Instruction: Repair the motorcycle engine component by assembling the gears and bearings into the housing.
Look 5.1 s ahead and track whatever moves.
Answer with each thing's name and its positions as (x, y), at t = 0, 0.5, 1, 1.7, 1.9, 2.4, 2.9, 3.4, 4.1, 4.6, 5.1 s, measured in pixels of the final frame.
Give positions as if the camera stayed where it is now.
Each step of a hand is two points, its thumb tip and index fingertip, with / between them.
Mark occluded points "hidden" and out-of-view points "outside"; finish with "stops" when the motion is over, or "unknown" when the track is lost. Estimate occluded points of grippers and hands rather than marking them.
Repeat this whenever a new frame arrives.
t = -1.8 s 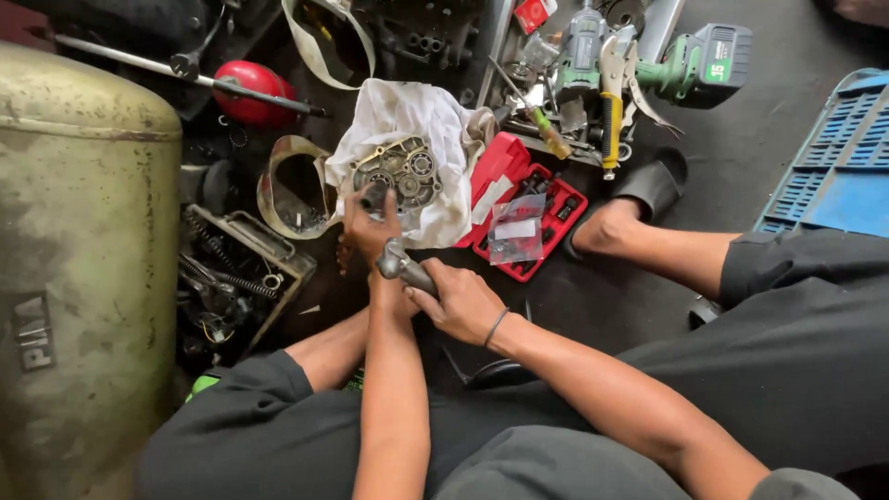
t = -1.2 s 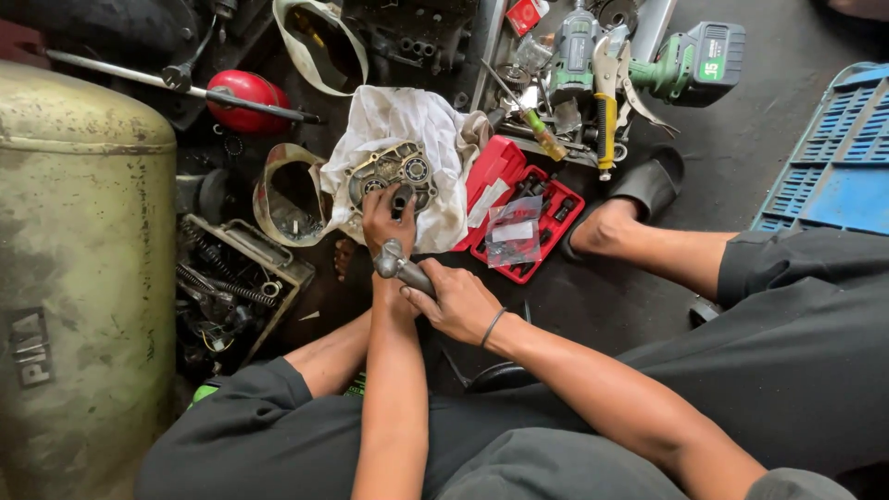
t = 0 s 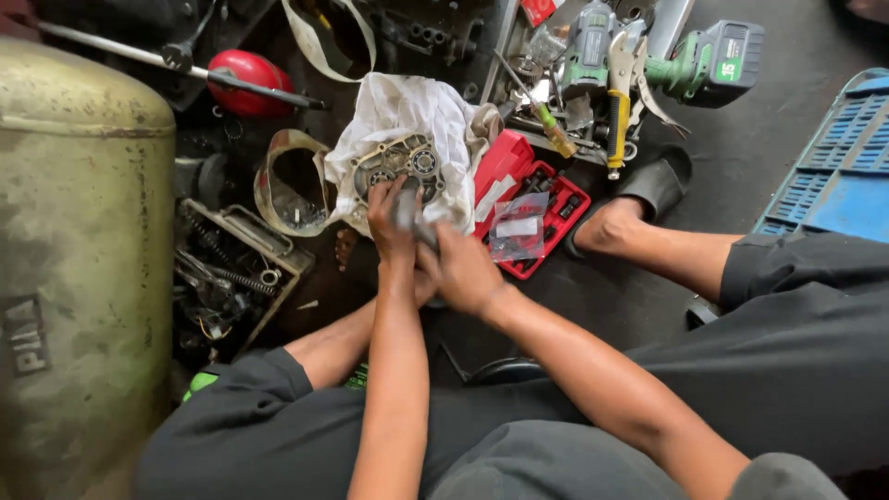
steel ball-peen hammer: (424, 232) (460, 267) (546, 313) (549, 307) (547, 307) (542, 305) (541, 304) (538, 305) (544, 311) (543, 304) (543, 301)
dark deep socket: (408, 189) (346, 181) (361, 187) (379, 176) (379, 177) (372, 177) (377, 171) (354, 171) (368, 208) (355, 221) (340, 217)
left hand: (421, 187)/(405, 177) (367, 179)/(353, 175) (390, 186)/(382, 187) (402, 181)/(386, 184) (405, 180)/(387, 183) (394, 174)/(381, 181) (398, 171)/(384, 177) (370, 172)/(367, 163) (385, 202)/(373, 196) (366, 199)/(375, 222) (361, 209)/(354, 221)
right hand: (418, 250)/(430, 238) (451, 290)/(458, 267) (536, 332)/(551, 317) (542, 322)/(551, 310) (541, 323)/(549, 308) (539, 322)/(544, 308) (534, 320)/(542, 308) (532, 322)/(539, 308) (539, 325)/(546, 308) (532, 314)/(552, 307) (532, 312)/(555, 307)

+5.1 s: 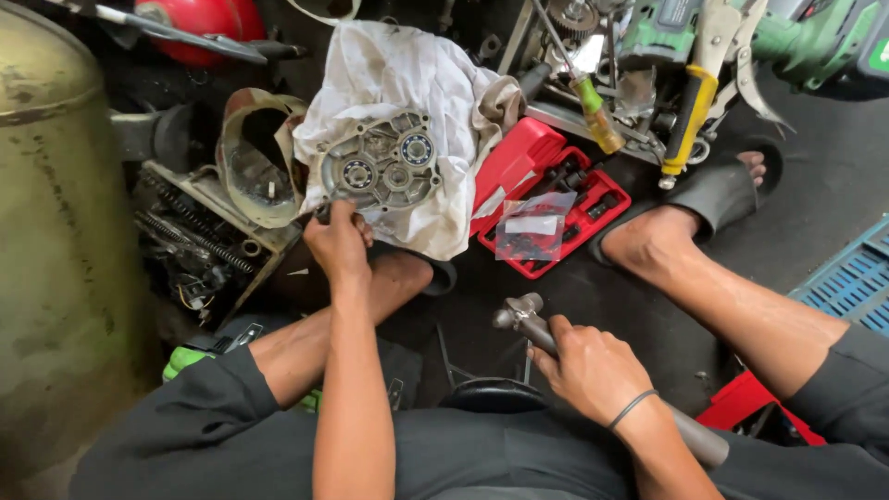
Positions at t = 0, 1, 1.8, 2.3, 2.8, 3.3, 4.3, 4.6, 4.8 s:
steel ball-peen hammer: (549, 340) (542, 328) (545, 327) (559, 294) outside outside (766, 69) stops
dark deep socket: (324, 214) (345, 225) (332, 222) (329, 216) (339, 214) (318, 228) (238, 471) (294, 498) (316, 488)
aluminium gear housing with bearings: (379, 162) (382, 164) (383, 161) (380, 167) (385, 181) (379, 193) (372, 464) outside outside
left hand: (350, 205)/(340, 218) (353, 212)/(340, 249) (350, 201)/(341, 240) (346, 200)/(345, 226) (351, 205)/(349, 209) (348, 218)/(357, 249) (308, 449)/outside (359, 486)/outside (375, 478)/outside
right hand: (534, 353)/(562, 348) (529, 350)/(554, 345) (527, 349)/(554, 344) (545, 305)/(559, 287) (675, 35)/(703, 15) outside outside/(443, 483) outside/(441, 485) (501, 485)/(457, 425)

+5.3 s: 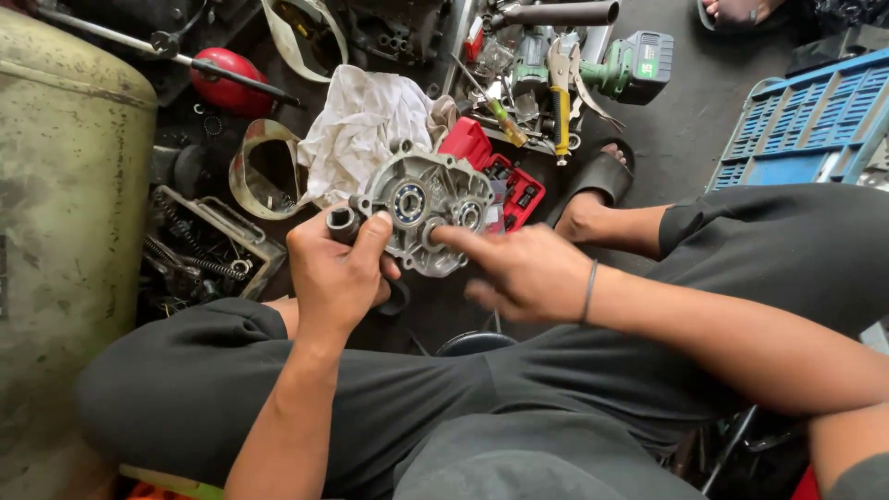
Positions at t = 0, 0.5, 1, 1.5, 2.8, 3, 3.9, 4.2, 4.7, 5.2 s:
dark deep socket: (342, 224) (343, 222) (352, 229) (309, 251) (352, 277) (345, 274) (343, 245) (261, 216) (336, 179) (385, 179)
aluminium gear housing with bearings: (428, 210) (420, 202) (419, 209) (410, 208) (438, 216) (433, 218) (427, 217) (432, 181) (375, 159) (372, 165)
left hand: (384, 217)/(386, 258) (385, 215)/(387, 257) (384, 215)/(386, 257) (346, 223)/(359, 260) (401, 249)/(406, 261) (393, 247)/(399, 259) (371, 221)/(374, 253) (281, 208)/(275, 202) (359, 179)/(343, 166) (400, 174)/(385, 160)
right hand: (471, 294)/(434, 230) (459, 301)/(429, 228) (450, 306)/(425, 239) (481, 275)/(496, 127) (459, 224)/(492, 149) (455, 238)/(490, 149) (475, 193)/(470, 168) (449, 168)/(455, 142) (389, 133)/(379, 112) (512, 106)/(516, 105)

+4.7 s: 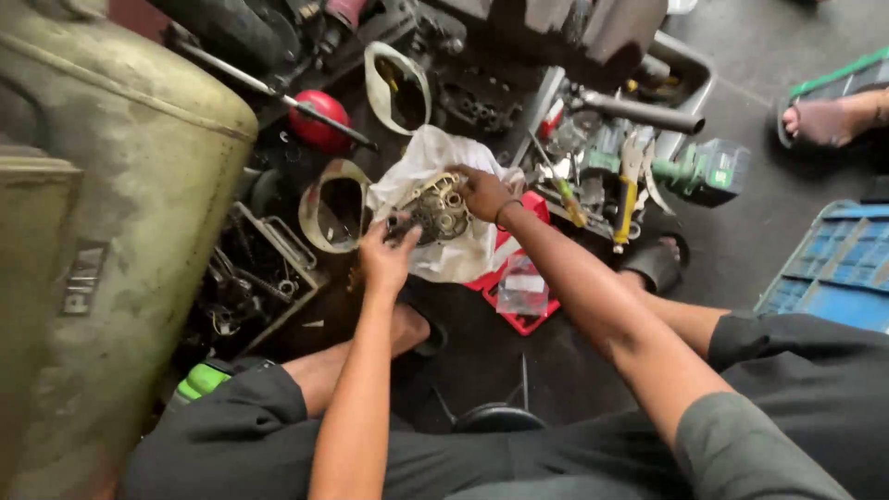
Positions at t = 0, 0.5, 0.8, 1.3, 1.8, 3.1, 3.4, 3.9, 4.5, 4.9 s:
steel ball-peen hammer: (636, 112) (636, 112) (636, 112) (636, 112) (626, 119) (468, 264) (469, 260) (466, 259) (470, 260) (461, 270)
dark deep socket: (399, 228) (443, 234) stops
left hand: (420, 231)/(408, 217) (459, 232)/(447, 217) (454, 231)/(443, 217) (447, 226)/(437, 216) (450, 227)/(440, 216) (452, 220)/(433, 207) (453, 220)/(429, 209) (462, 224)/(434, 210) (455, 223)/(437, 210) (457, 229)/(441, 214)
right hand: (454, 189)/(448, 168) (578, 186)/(582, 187) (598, 196)/(611, 186) (628, 169)/(626, 141) (642, 124)/(646, 131) (464, 305)/(470, 276) (465, 303)/(471, 273) (462, 298)/(469, 272) (463, 298)/(473, 279) (455, 311)/(463, 293)

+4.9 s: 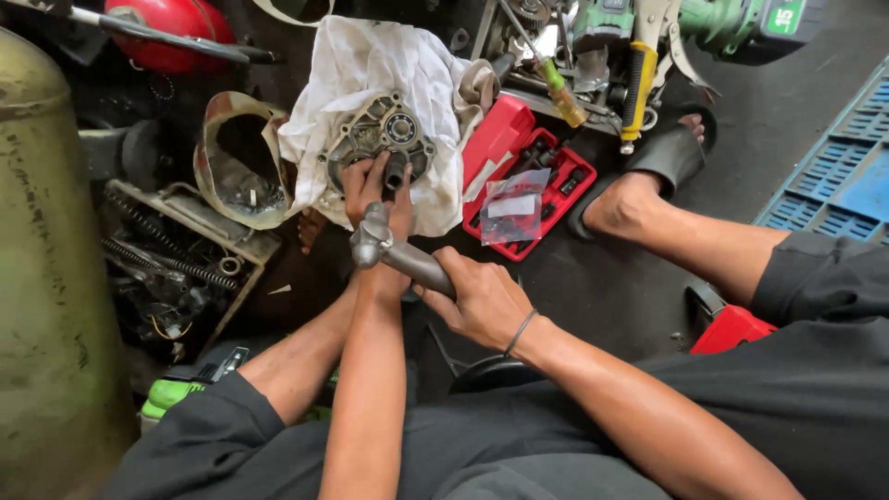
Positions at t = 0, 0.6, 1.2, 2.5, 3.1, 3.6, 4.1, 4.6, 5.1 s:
steel ball-peen hammer: (420, 267) (432, 251) (415, 297) (424, 247) (421, 279) (433, 252) (418, 283) (416, 293) (420, 276)
dark deep socket: (394, 172) (397, 170) (377, 178) (394, 172) (392, 172) (396, 168) (383, 177) (393, 178) (392, 172)
left hand: (414, 170)/(389, 154) (409, 164)/(374, 156) (396, 169)/(376, 159) (406, 164)/(377, 154) stops
right hand: (426, 297)/(433, 270) (435, 281)/(444, 255) (421, 320)/(425, 295) (428, 274)/(437, 249) (423, 306)/(432, 285) (433, 279)/(443, 261) (419, 308)/(429, 287) (416, 320)/(427, 300) (421, 304)/(431, 284)

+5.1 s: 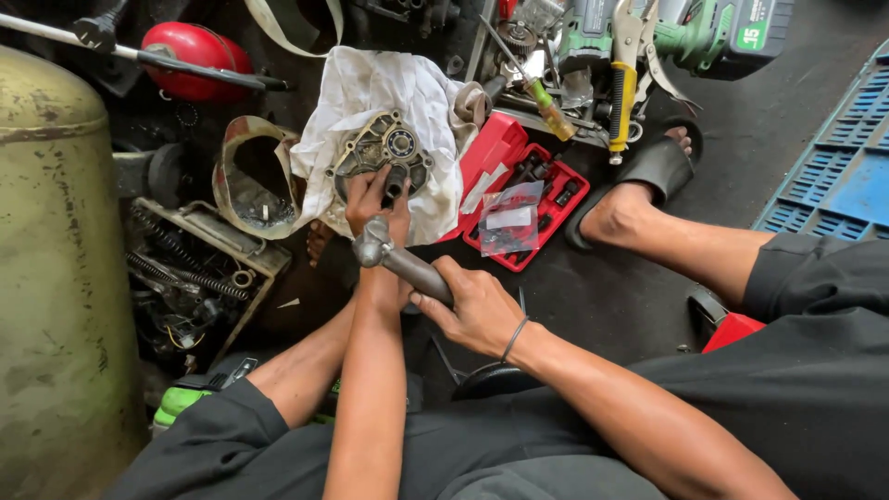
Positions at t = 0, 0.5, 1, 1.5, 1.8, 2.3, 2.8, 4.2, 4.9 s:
steel ball-peen hammer: (420, 274) (418, 272) (416, 283) (421, 276) (419, 273) (422, 262) (404, 288) (431, 260) (419, 287)
dark deep socket: (394, 182) (392, 186) (389, 188) (393, 183) (394, 182) (396, 185) (379, 189) (396, 182) (339, 177)
left hand: (407, 177)/(389, 166) (403, 181)/(384, 169) (404, 182)/(386, 171) (407, 176)/(390, 167) (408, 174)/(391, 166) (406, 172)/(384, 167) (399, 172)/(374, 170) (409, 179)/(389, 166) (373, 172)/(351, 163)
right hand: (421, 302)/(431, 283) (422, 300)/(431, 278) (419, 309)/(427, 287) (421, 301)/(431, 282) (421, 299)/(430, 280) (420, 290)/(432, 270) (409, 312)/(422, 290) (430, 286)/(442, 272) (424, 313)/(432, 291)

